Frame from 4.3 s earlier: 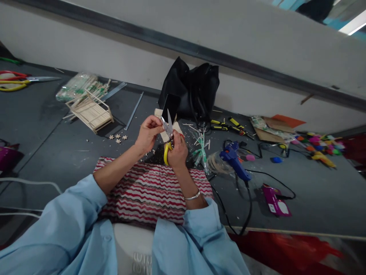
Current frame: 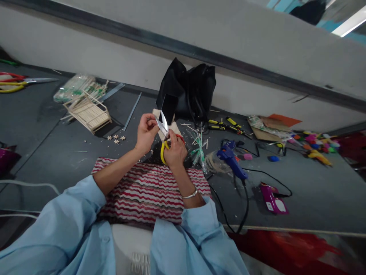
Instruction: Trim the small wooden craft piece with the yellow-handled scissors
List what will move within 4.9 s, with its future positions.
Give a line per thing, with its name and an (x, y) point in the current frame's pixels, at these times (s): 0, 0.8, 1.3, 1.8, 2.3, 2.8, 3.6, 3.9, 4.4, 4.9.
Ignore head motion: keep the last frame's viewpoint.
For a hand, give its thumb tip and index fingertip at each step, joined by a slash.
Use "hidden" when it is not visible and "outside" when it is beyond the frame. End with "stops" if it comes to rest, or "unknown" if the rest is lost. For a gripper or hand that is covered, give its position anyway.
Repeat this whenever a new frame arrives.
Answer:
left hand: (161, 125)/(153, 119) (161, 126)/(153, 119) (160, 126)/(154, 119) (160, 126)/(154, 118) (160, 126)/(153, 119) (160, 125)/(153, 119) (161, 123)/(155, 112) stops
right hand: (168, 143)/(169, 130) (168, 144)/(167, 131) (168, 143)/(167, 132) (168, 143)/(166, 132) (165, 144)/(165, 135) (165, 144)/(164, 137) (165, 144)/(164, 133) (165, 144)/(164, 132) (165, 145)/(162, 133) (164, 143)/(162, 135)

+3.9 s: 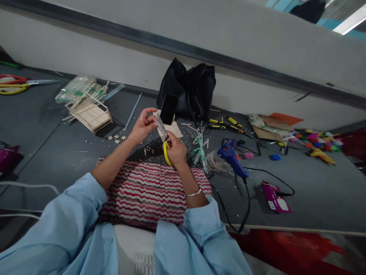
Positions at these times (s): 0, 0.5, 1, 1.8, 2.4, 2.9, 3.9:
scissors with yellow and red handles: (165, 137) (164, 140) (165, 138) (174, 135) (165, 139) stops
right hand: (166, 144)/(165, 132) (166, 145)/(163, 132) (165, 143)/(163, 135) (173, 140)/(172, 131) (165, 143)/(164, 133) stops

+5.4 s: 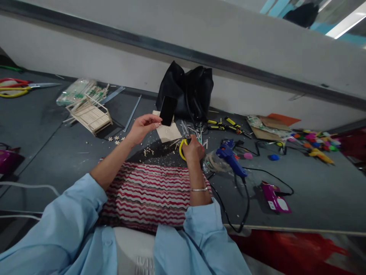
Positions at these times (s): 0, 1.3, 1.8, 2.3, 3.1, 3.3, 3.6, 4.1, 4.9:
scissors with yellow and red handles: (185, 143) (184, 145) (182, 131) (169, 137) stops
left hand: (160, 125)/(159, 121) (161, 121)/(161, 118) (162, 119)/(159, 115) (164, 121)/(158, 112) (165, 122)/(158, 113) (165, 123)/(158, 114) stops
right hand: (185, 143)/(190, 136) (184, 148)/(191, 140) (174, 136)/(182, 126) (161, 139)/(167, 129) stops

